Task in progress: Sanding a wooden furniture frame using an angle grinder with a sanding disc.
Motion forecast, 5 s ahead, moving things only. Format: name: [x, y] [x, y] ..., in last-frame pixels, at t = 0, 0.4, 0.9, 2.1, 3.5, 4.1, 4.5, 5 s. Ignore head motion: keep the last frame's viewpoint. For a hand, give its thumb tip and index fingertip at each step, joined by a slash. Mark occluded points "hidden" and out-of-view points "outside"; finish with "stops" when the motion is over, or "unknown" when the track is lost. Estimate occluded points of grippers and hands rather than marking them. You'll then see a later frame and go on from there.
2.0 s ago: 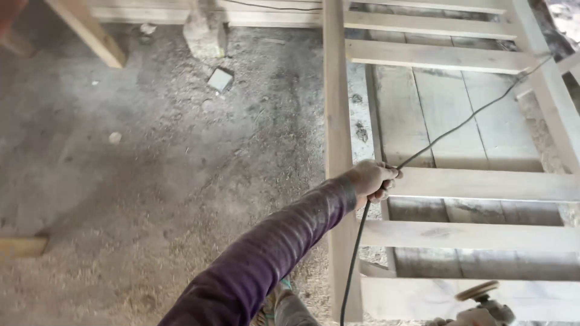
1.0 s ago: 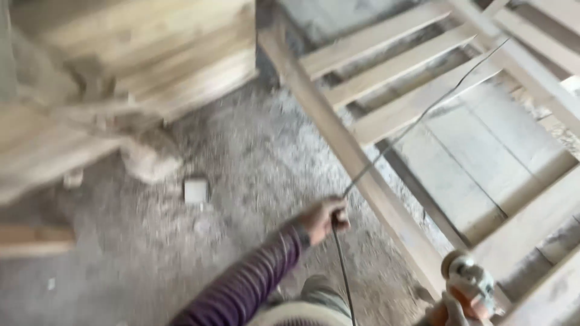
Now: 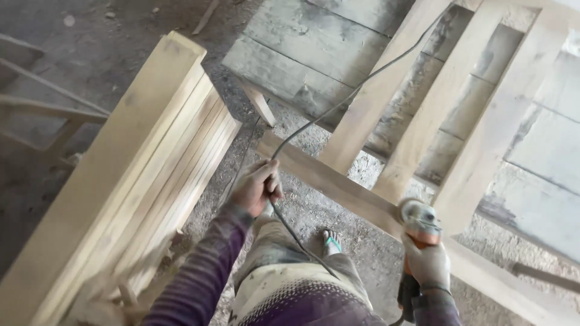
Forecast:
orange angle grinder with sanding disc: [421, 239] [309, 183] [268, 149] [358, 224] [369, 228] [293, 185] [333, 218] [382, 261]
black power cord: [274, 158] [209, 113] [186, 89] [204, 100] [218, 175] [206, 91] [221, 115] [221, 121]
left hand: [274, 162]/[273, 173] [213, 117]/[212, 125] [188, 94]/[193, 75] [195, 115]/[187, 112] [200, 118]/[200, 109] [199, 111]/[186, 106] [213, 137]/[201, 135] [215, 139]/[203, 136]
right hand: [404, 237]/[420, 237] [294, 186]/[311, 183] [254, 152]/[274, 156] [348, 212]/[360, 223] [358, 215]/[369, 227] [280, 189]/[295, 191] [318, 219]/[333, 227] [369, 249]/[377, 258]

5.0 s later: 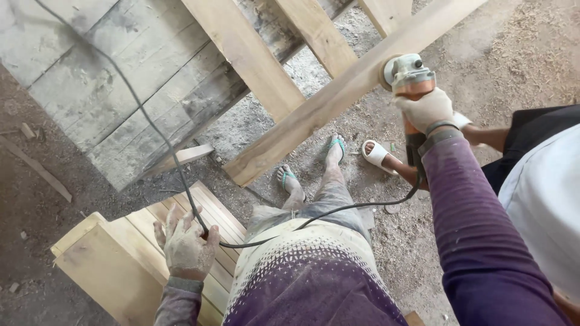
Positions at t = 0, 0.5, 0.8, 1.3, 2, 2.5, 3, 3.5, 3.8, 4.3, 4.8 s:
orange angle grinder with sanding disc: [414, 95] [340, 133] [303, 157] [380, 116] [269, 182] [266, 184] [356, 123] [473, 34] outside outside outside
black power cord: [196, 214] [166, 234] [166, 233] [188, 230] [182, 237] [186, 229] [210, 193] [320, 81] [338, 64] [345, 54] [347, 52]
left hand: [216, 228]/[207, 239] [186, 243]/[178, 257] [185, 243]/[176, 253] [207, 240]/[202, 248] [197, 246]/[192, 259] [199, 237]/[185, 227] [237, 215]/[232, 200] [348, 88]/[334, 88] [363, 70]/[349, 65] [368, 63]/[357, 57] [373, 62]/[362, 56]
right hand: [396, 104]/[408, 99] [329, 144]/[334, 136] [299, 174]/[305, 160] [364, 127]/[371, 119] [272, 195]/[280, 180] [273, 198]/[280, 181] [351, 141]/[364, 124] [463, 50]/[474, 33] outside outside outside

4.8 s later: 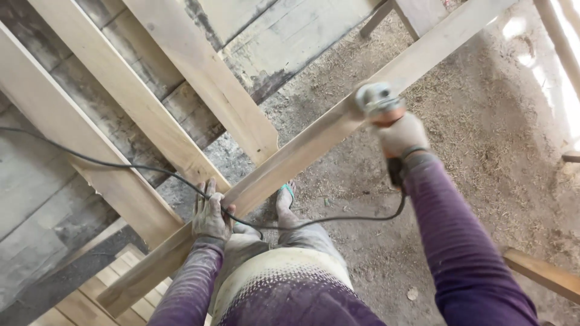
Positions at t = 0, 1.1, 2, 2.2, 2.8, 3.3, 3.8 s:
orange angle grinder with sanding disc: [388, 118] [399, 112] [371, 119] [419, 77] outside outside outside
black power cord: [205, 196] [205, 198] [214, 186] [262, 146] [343, 87] stops
left hand: [232, 202]/[221, 196] [234, 202]/[221, 197] [244, 192]/[232, 180] [291, 155]/[277, 144] [362, 83]/[349, 86] stops
right hand: [372, 129]/[376, 124] [385, 128]/[394, 121] [361, 131]/[369, 121] [412, 97]/[416, 85] outside outside outside

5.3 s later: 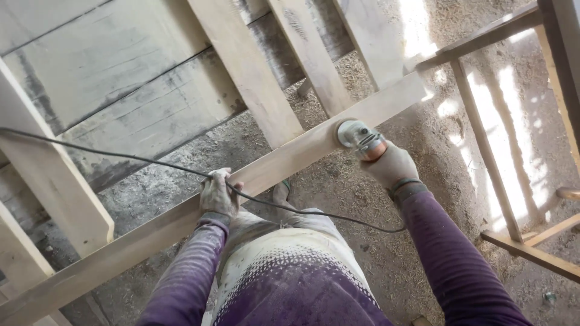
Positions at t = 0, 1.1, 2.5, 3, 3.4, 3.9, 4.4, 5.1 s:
orange angle grinder with sanding disc: [371, 148] [373, 153] [171, 254] [277, 213] [294, 197] [139, 264] [77, 308] [186, 169]
black power cord: [222, 182] [222, 181] [79, 296] [138, 257] [119, 271] outside outside outside
left hand: [242, 181]/[228, 170] [236, 179]/[225, 174] [115, 297]/[95, 281] [172, 266]/[152, 251] [155, 280]/[134, 264] outside/[55, 325] outside outside
right hand: [361, 163]/[371, 149] [360, 166]/[364, 157] [173, 272]/[185, 255] [271, 229]/[281, 217] [279, 206]/[297, 196] [140, 283]/[145, 263] [75, 322]/[81, 306] [187, 190]/[198, 172]

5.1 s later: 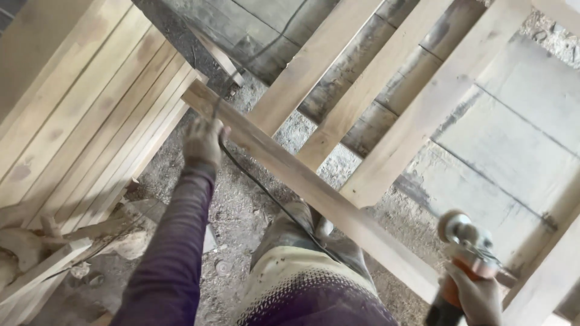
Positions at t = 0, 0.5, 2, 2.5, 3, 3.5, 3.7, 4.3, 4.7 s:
orange angle grinder with sanding disc: [469, 265] [333, 119] [326, 58] [267, 107] [280, 126] [316, 120] [330, 100] [364, 43] [306, 95]
black power cord: [218, 131] [211, 96] [216, 92] [215, 90] [217, 93] stops
left hand: [227, 127]/[219, 129] [217, 82]/[207, 66] [225, 83]/[216, 80] stops
right hand: [453, 274]/[461, 270] [320, 126]/[332, 120] [311, 68]/[322, 63] [262, 116]/[277, 107] [278, 135]/[289, 124] [312, 131]/[324, 119] [321, 112]/[334, 101] [352, 50]/[361, 45] [298, 104]/[308, 97]

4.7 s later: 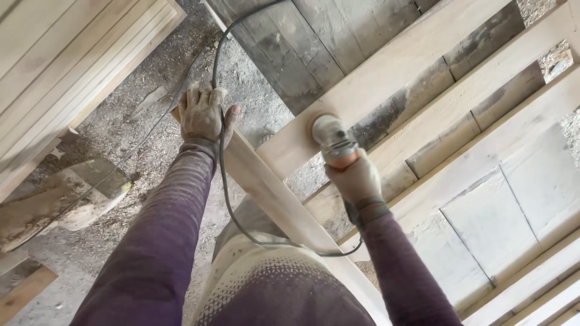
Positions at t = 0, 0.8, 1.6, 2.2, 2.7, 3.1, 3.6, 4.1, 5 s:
orange angle grinder with sanding disc: [340, 154] [369, 146] [315, 167] [371, 121] [332, 135] [413, 84] [486, 26] [385, 75] [497, 10]
black power cord: [221, 116] [221, 113] [221, 112] [221, 112] [220, 112] [215, 109] [214, 101] [212, 95] [300, 81]
left hand: [238, 103]/[221, 88] [238, 104]/[222, 90] [237, 103]/[223, 90] [237, 102]/[222, 89] [238, 103]/[224, 91] [234, 106]/[217, 94] [229, 111]/[215, 97] [228, 109]/[209, 99] [312, 102]/[308, 85]
right hand: [328, 164]/[340, 154] [357, 160]/[368, 142] [315, 174]/[327, 163] [356, 133]/[368, 125] [333, 145]/[344, 138] [398, 100]/[410, 92] [465, 25]/[481, 22] [381, 92]/[384, 93] [478, 22]/[488, 22]

